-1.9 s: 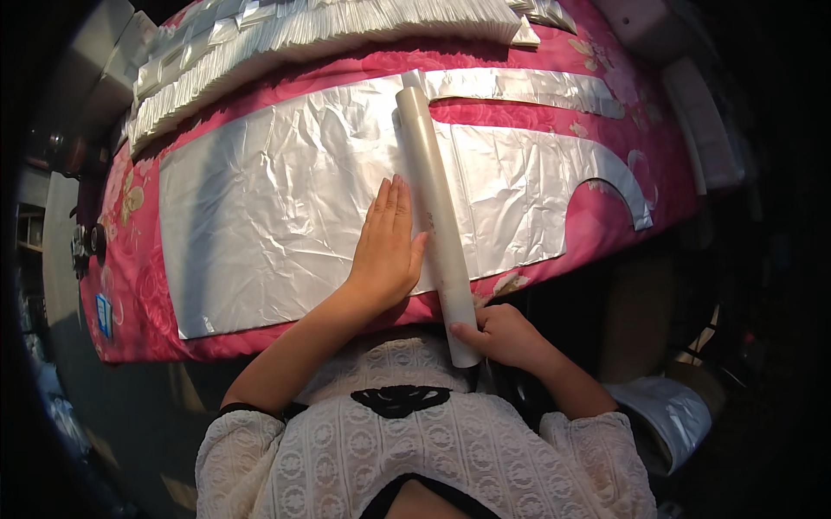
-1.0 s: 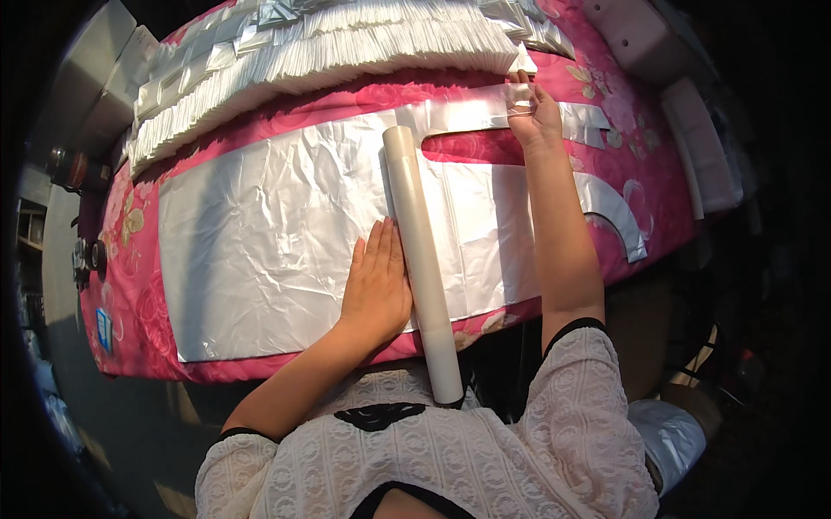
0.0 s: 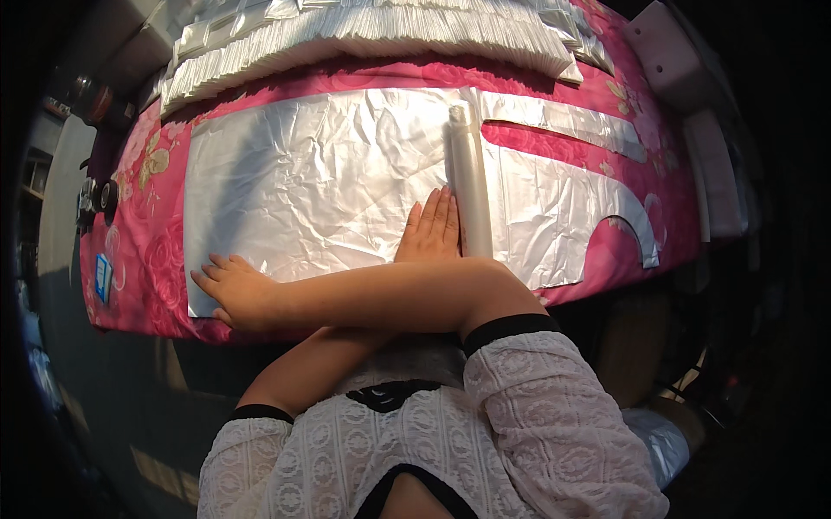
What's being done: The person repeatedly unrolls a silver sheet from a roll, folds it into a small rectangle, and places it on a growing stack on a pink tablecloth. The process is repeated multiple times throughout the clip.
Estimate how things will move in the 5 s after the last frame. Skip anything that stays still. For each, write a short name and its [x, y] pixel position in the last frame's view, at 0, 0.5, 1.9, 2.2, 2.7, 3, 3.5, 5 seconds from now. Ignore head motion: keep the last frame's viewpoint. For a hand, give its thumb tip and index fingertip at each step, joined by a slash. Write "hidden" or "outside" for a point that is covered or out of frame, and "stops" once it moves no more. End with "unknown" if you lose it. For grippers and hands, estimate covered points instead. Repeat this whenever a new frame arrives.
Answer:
white plastic tube: [476, 231] [471, 237] [254, 265] [218, 272] [240, 253] [290, 217] [321, 278] [362, 315]
thin silvery plastic apron sheet: [370, 188] [359, 200] [258, 226] [223, 230] [238, 199] [295, 172] [335, 237] [386, 209]
left hand: [461, 241]/[451, 200] [427, 161]/[432, 139] [222, 346]/[207, 320] [248, 348]/[215, 321] [265, 353]/[282, 300] [268, 335]/[309, 273] [299, 363]/[318, 358] [295, 341]/[303, 306]
right hand: [223, 307]/[201, 269] [463, 273]/[459, 221] [228, 266]/[207, 233] [188, 224]/[190, 175] [194, 115]/[200, 117] [257, 129]/[269, 126] [373, 117]/[380, 108] [449, 107]/[450, 114]

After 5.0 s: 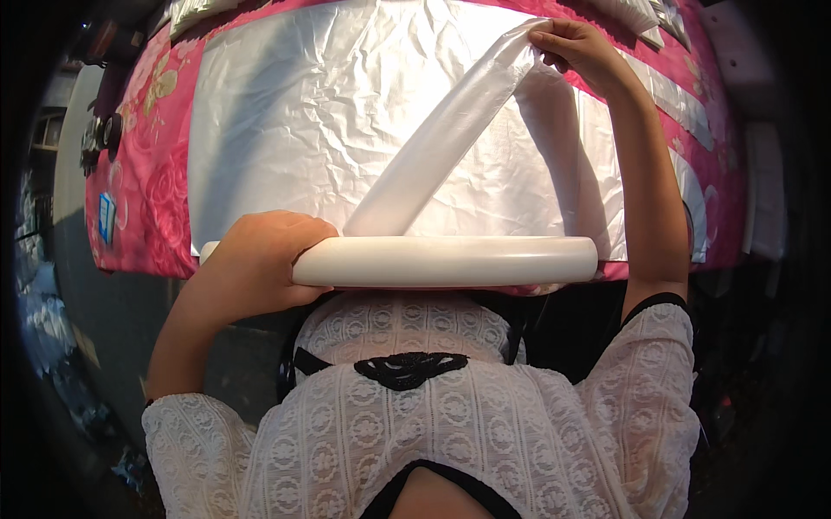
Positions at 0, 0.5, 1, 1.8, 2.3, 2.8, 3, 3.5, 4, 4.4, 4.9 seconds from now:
white plastic tube: [400, 261] [421, 169] [424, 172] [438, 168] [373, 54] [363, 52] stops
thin silvery plastic apron sheet: [441, 136] [447, 113] [435, 117] [418, 136] [423, 159] [417, 184] [419, 186] [424, 144] [422, 145] [426, 142] [429, 208]
left hand: [316, 286]/[330, 245] [400, 298]/[420, 227] [431, 311]/[433, 239] [421, 282]/[446, 250] [424, 294]/[449, 265] [384, 288]/[399, 268] [387, 267]/[405, 222] [398, 223]/[370, 140] [412, 219]/[421, 157] [395, 188]/[421, 157] [406, 259]/[421, 222]
right hand: [533, 34]/[530, 43] [490, 35]/[490, 37] [454, 200]/[441, 143] [475, 165]/[437, 141] [433, 84]/[393, 48] [453, 233]/[413, 206] [443, 226]/[414, 202] [445, 171]/[449, 178] [446, 168]/[455, 129] [464, 149]/[435, 124] [467, 233]/[452, 216]

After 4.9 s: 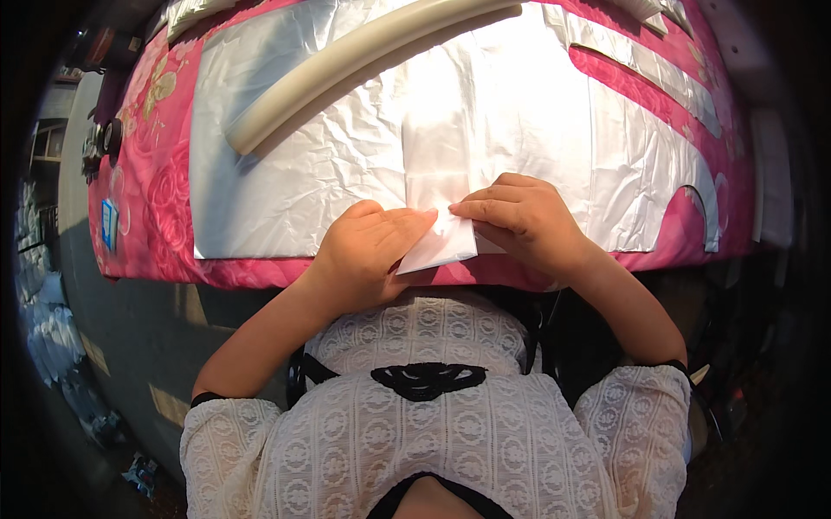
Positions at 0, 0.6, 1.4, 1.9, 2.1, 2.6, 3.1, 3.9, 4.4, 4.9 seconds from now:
thin silvery plastic apron sheet: [438, 201] [444, 162] [454, 165] [411, 194] [356, 284] [423, 319] [428, 278] [647, 23] [664, 22] [664, 22]
thin silvery plastic apron sheet: [387, 136] [387, 136] [387, 136] [387, 136] [387, 136] [387, 136] [387, 136] [387, 136] [387, 136] [519, 137]
left hand: [415, 256]/[430, 216] [419, 192]/[419, 136] [485, 224]/[448, 111] [352, 310]/[367, 302] [358, 311]/[363, 302] [405, 314]/[405, 275] [396, 278]/[401, 245] [417, 182]/[428, 139] [406, 187]/[401, 107] [399, 161]/[411, 89]
right hand: [477, 226]/[462, 209] [461, 160]/[472, 181] [495, 172]/[497, 158] [365, 213]/[373, 150] [327, 313]/[309, 249] [413, 333]/[388, 271] [484, 265]/[469, 245] [657, 24]/[669, 25] [494, 229]/[500, 162] [696, 201]/[702, 190]

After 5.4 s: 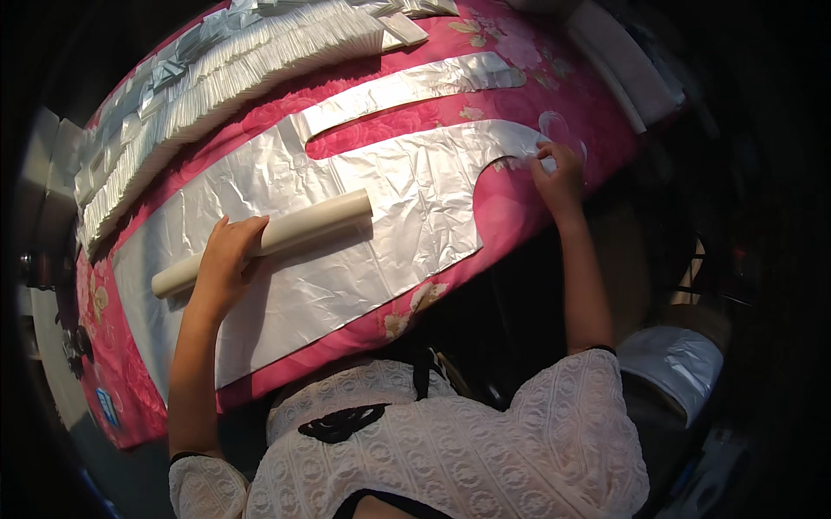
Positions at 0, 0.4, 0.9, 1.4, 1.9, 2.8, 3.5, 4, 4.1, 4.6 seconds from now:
white plastic tube: [260, 239] [314, 271] [308, 274] [331, 268] [337, 269] [324, 263] [324, 263] [324, 263] [324, 263] [329, 269]
thin silvery plastic apron sheet: [325, 253] [280, 250] [275, 259] [280, 254] [259, 274] [246, 255] [257, 253] [250, 244] [253, 244] [207, 289]
left hand: [256, 257]/[264, 218] [313, 293]/[330, 259] [227, 317]/[236, 319] [165, 350]/[168, 343] [237, 278]/[234, 240] [323, 277]/[302, 234] [321, 278]/[301, 233] [332, 272]/[311, 226] [332, 273]/[312, 226] [337, 284]/[298, 228]
right hand: [536, 158]/[542, 155] [363, 268]/[370, 260] [366, 343]/[383, 314] [372, 366]/[387, 359] [383, 367]/[397, 360] [296, 128]/[298, 136] outside [145, 344]/[136, 326] [154, 375]/[140, 357] [354, 282]/[320, 266]

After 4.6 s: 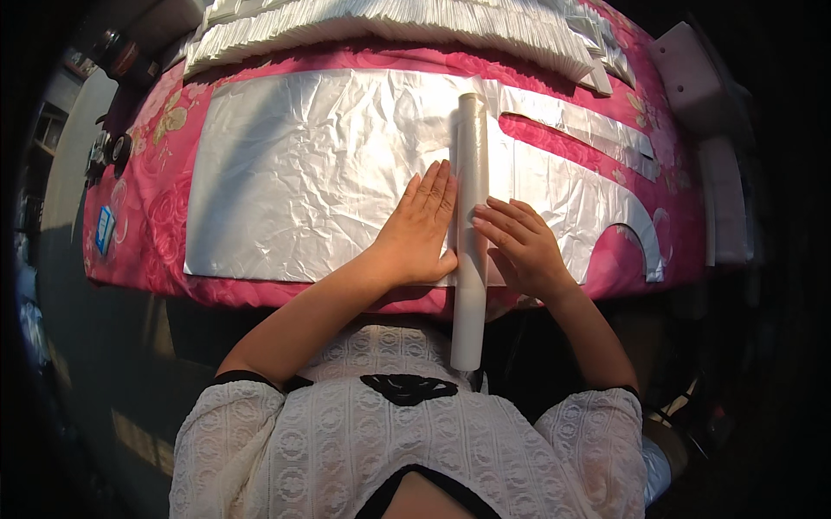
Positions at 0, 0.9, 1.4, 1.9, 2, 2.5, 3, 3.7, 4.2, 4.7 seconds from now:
white plastic tube: [473, 230] [277, 227] [262, 233] [302, 226] [303, 225] [301, 227] [302, 229] [300, 228] hidden hidden
thin silvery plastic apron sheet: [364, 175] [247, 196] [223, 195] [251, 199] [252, 197] [250, 193] [250, 191] [258, 191] [266, 186] [264, 189]
left hand: [455, 246]/[455, 177] [203, 315]/[189, 282] [242, 310]/[235, 283] [256, 309]/[263, 294] [261, 312]/[267, 298] [262, 295]/[260, 270] [240, 277]/[246, 268] [254, 143]/[254, 129] [226, 273]/[221, 249] [219, 273]/[219, 260]
right hand: [485, 253]/[471, 223] [286, 240]/[268, 198] [262, 255]/[240, 207] [335, 257]/[311, 203] [332, 255]/[308, 202] [316, 259]/[290, 204] [315, 262]/[292, 208] [312, 268]/[290, 209] unknown

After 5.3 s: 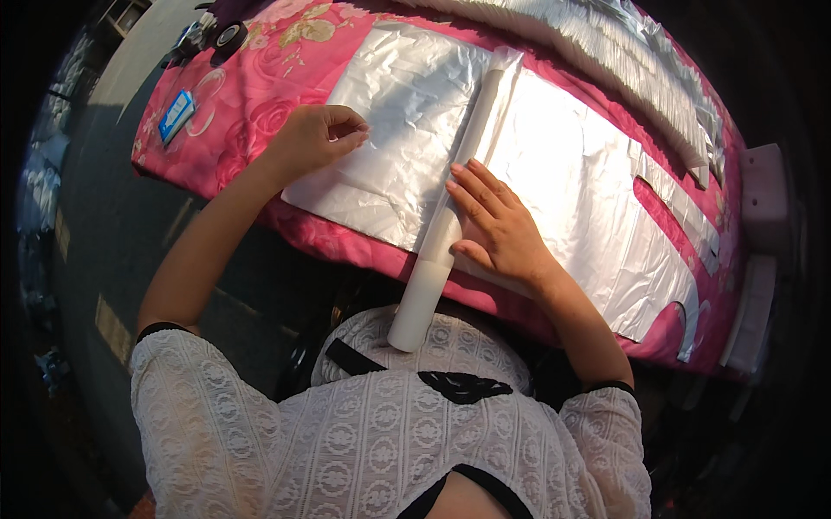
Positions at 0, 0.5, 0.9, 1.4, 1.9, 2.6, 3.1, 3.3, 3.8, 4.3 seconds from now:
white plastic tube: [448, 208] [456, 206] [361, 171] [326, 173] [405, 184] [464, 214] [438, 246] [434, 248] [404, 273] [467, 285]
thin silvery plastic apron sheet: [415, 145] [414, 143] [377, 122] [334, 128] [425, 128] [501, 173] [480, 218] [474, 221] [520, 199] [528, 197]
left hand: [354, 144]/[360, 131] [307, 149]/[311, 127] [271, 225]/[271, 203] [329, 272]/[318, 232] [416, 285]/[414, 250] [425, 248]/[432, 274] [393, 304]/[394, 307] [393, 308]/[391, 309] [347, 336]/[352, 329] [404, 290]/[435, 251]
right hand: [451, 245]/[450, 181] [468, 256]/[467, 188] [304, 205]/[299, 153] [312, 121]/[361, 58] [403, 126]/[400, 121] [493, 160]/[485, 157] [574, 152]/[560, 154] [545, 162]/[536, 170] [611, 158]/[607, 160] [611, 152]/[608, 155]

